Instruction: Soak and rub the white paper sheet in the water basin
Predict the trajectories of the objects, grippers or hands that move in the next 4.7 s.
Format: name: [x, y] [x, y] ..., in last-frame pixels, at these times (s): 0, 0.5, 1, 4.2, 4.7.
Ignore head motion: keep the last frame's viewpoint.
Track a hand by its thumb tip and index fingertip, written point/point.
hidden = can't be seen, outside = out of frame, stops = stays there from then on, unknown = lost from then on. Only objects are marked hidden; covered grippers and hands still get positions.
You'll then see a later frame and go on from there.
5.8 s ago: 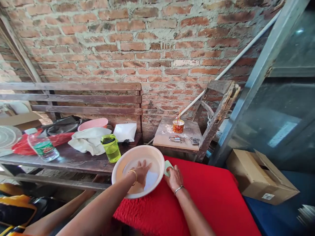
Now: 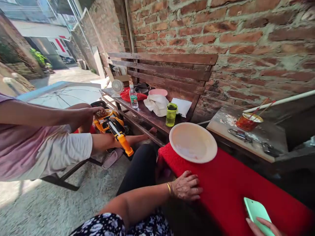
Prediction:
mint green scrub brush: hidden [201, 181] [231, 206] hidden [271, 211]
left hand: [200, 198]/[201, 189] [190, 179]/[191, 177] [178, 160]/[178, 160] [202, 190]/[202, 175] [199, 186]/[201, 176]

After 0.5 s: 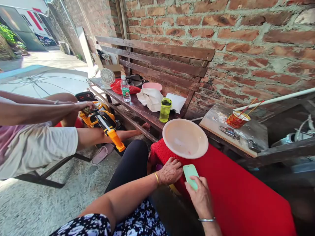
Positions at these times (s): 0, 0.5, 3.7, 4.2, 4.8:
mint green scrub brush: [191, 176] [218, 197] hidden [250, 200] [232, 213]
left hand: [182, 174]/[182, 171] [170, 155]/[170, 155] [192, 184]/[192, 169] [190, 180]/[192, 170] [186, 175]/[190, 168]
right hand: [189, 180]/[192, 178] [202, 191]/[209, 193] unknown

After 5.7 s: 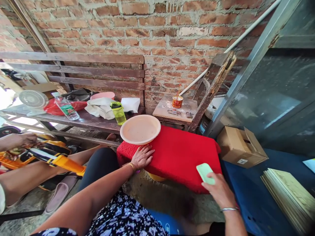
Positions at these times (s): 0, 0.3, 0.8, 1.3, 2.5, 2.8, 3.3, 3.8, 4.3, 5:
mint green scrub brush: [206, 174] [218, 166] [221, 164] [190, 155] [219, 150] [177, 133] [208, 137] [186, 136] [165, 135] [166, 143]
right hand: [205, 182]/[206, 178] [211, 169]/[215, 168] [217, 166]/[220, 164] [189, 160]/[190, 156] [211, 149]/[216, 151] [175, 136]/[177, 135] [204, 140]/[207, 140] unknown

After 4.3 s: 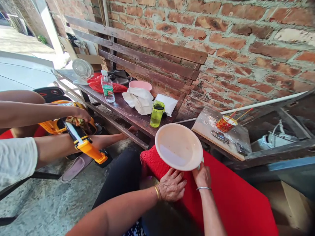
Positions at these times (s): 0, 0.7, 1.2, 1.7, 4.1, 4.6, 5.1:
mint green scrub brush: [201, 161] [201, 175] [189, 178] hidden outside hidden hidden
left hand: [184, 189]/[186, 181] [184, 189]/[182, 183] [174, 176]/[176, 176] [184, 192]/[186, 183] [171, 174]/[169, 173] [183, 188]/[185, 182] [183, 192]/[186, 184]
right hand: [192, 164]/[196, 162] [195, 174]/[201, 174] [186, 171]/[190, 177] unknown

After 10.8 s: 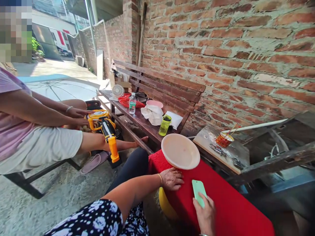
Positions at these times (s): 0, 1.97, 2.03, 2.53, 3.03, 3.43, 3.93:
mint green scrub brush: [199, 193] [211, 192] [206, 189] [242, 213] [224, 199] [212, 189] [229, 191]
right hand: [197, 197]/[199, 194] [205, 196]/[205, 190] [206, 197]/[205, 191] [238, 216]/[241, 214] unknown

